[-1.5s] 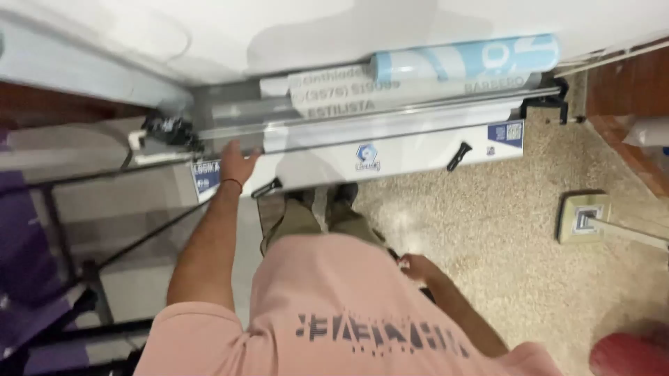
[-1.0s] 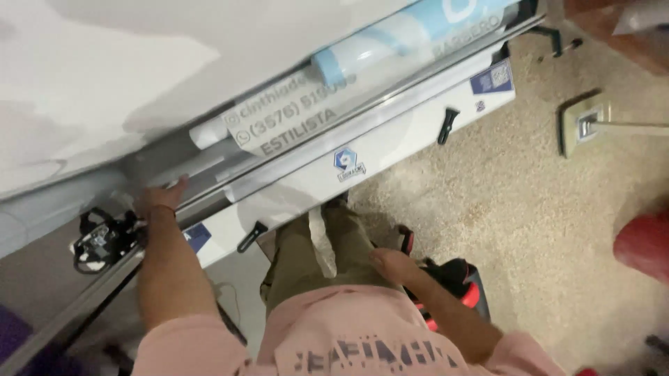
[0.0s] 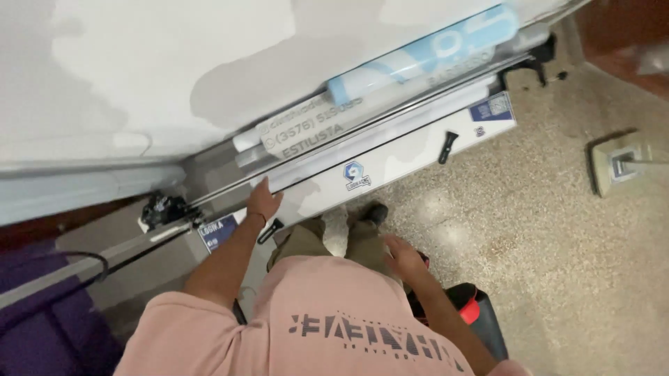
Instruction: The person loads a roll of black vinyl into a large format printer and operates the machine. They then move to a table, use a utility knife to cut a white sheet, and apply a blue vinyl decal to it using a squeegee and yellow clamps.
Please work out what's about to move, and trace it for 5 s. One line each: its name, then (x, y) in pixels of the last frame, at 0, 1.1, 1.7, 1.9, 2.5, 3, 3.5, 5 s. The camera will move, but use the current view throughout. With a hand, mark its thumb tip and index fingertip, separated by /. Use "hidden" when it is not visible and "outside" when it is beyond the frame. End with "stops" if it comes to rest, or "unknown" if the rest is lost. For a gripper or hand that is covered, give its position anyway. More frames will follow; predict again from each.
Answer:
left hand: (282, 191)/(265, 178) (626, 183)/(621, 174) outside outside outside outside outside outside
right hand: (383, 254)/(382, 235) (649, 251)/(657, 241) outside outside outside outside outside outside

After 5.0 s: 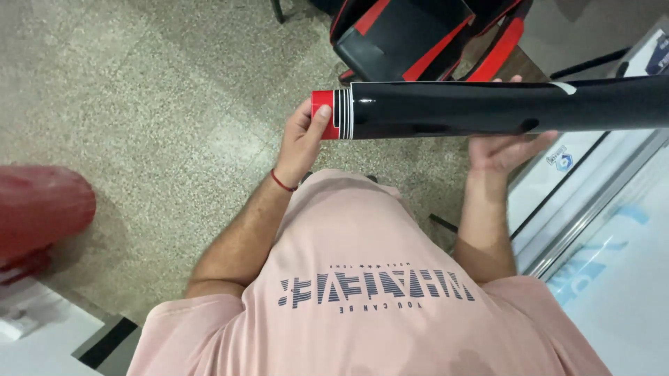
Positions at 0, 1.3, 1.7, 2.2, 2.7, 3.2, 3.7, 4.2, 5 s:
black vinyl roll: (512, 108) (514, 92) (539, 84) (538, 15) outside (503, 40) (490, 104) (511, 138) (558, 183)
red vinyl roll: (324, 114) (327, 106) (272, 62) outside outside outside outside outside hidden
strip of white tape: (565, 88) (569, 66) (612, 60) outside outside outside (534, 60) (557, 53) (654, 107)
left hand: (326, 104)/(336, 105) (314, 102)/(327, 112) (106, 24)/(123, 36) outside outside outside outside (536, 72)/(552, 63) (634, 127)/(643, 131)
right hand: (555, 129)/(541, 87) (544, 93)/(523, 74) (585, 80)/(565, 56) outside outside outside (498, 59)/(497, 54) (491, 95)/(525, 104) (561, 139)/(602, 171)

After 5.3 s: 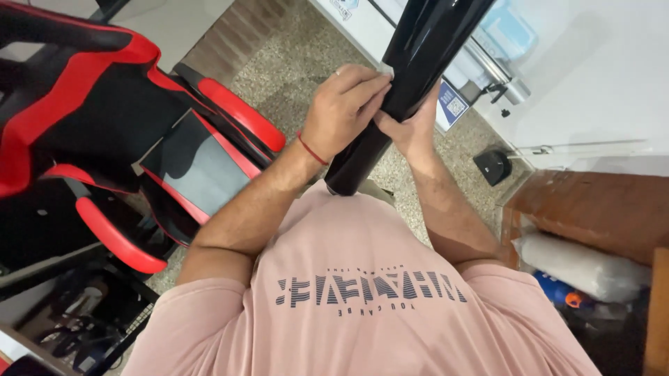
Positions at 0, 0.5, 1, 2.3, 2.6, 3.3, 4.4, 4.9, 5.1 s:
black vinyl roll: (418, 61) (426, 11) (465, 11) outside outside outside outside outside outside
strip of white tape: (386, 71) (416, 45) (447, 18) (325, 77) (296, 46) outside hidden outside outside
left hand: (386, 88)/(389, 78) (391, 32)/(396, 39) (445, 26)/(444, 26) (323, 79)/(321, 82) (295, 50)/(294, 54) outside outside outside outside
right hand: (376, 106)/(416, 65) (391, 73)/(428, 37) (423, 68)/(441, 33) (521, 2)/outside outside outside outside outside outside

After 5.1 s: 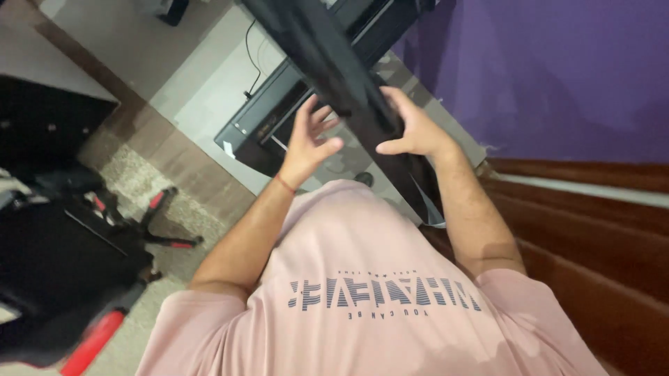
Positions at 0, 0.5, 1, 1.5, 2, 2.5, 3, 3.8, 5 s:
black vinyl roll: (343, 84) (298, 92) (299, 72) outside outside outside (308, 17) outside (300, 20)
left hand: (342, 138)/(317, 96) (279, 87)/(280, 92) (277, 70)/(283, 75) (224, 75)/(188, 107) (213, 59)/(164, 66) (228, 75)/(219, 64) (244, 87)/(241, 82) (246, 67)/(239, 78) (260, 109)/(269, 106)
right hand: (373, 152)/(379, 90) (465, 85)/(499, 48) (455, 33)/(468, 13) outside outside outside outside outside outside

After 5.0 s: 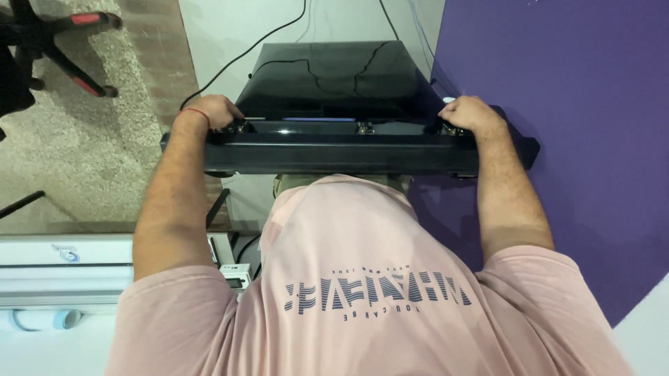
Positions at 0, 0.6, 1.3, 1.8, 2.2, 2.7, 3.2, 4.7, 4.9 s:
black vinyl roll: (337, 84) (335, 93) (327, 123) (326, 118) (345, 158) (358, 163) (345, 166) stops
left hand: (229, 118)/(244, 117) (271, 101)/(255, 105) (347, 197)/(332, 201) (339, 178)/(324, 153) (331, 176)/(314, 150) (313, 182)/(308, 158) (289, 185)/(284, 165) (288, 173)/(284, 157) (286, 171)/(285, 158)
right hand: (441, 116)/(441, 116) (401, 116)/(420, 127) (408, 133)/(429, 122) (407, 135)/(427, 123) (419, 141)/(421, 131) (389, 179)/(407, 165) (393, 182)/(407, 168) (391, 193)/(402, 176) (394, 192)/(402, 176)

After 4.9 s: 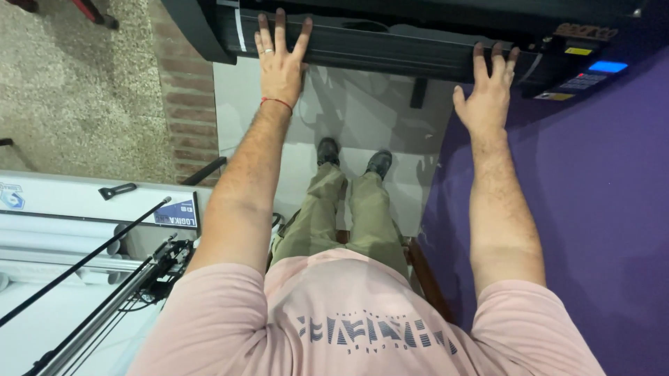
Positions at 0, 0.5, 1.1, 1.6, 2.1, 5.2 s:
black vinyl roll: (392, 31) (393, 30) (388, 32) (393, 31) (396, 32) outside
left hand: (306, 63)/(309, 20) (304, 61)/(309, 22) (310, 68)/(311, 23) (308, 66)/(309, 20) (308, 67)/(319, 25) (291, 32)/outside
right hand: (456, 87)/(479, 45) (464, 86)/(479, 44) (467, 89)/(485, 46) stops

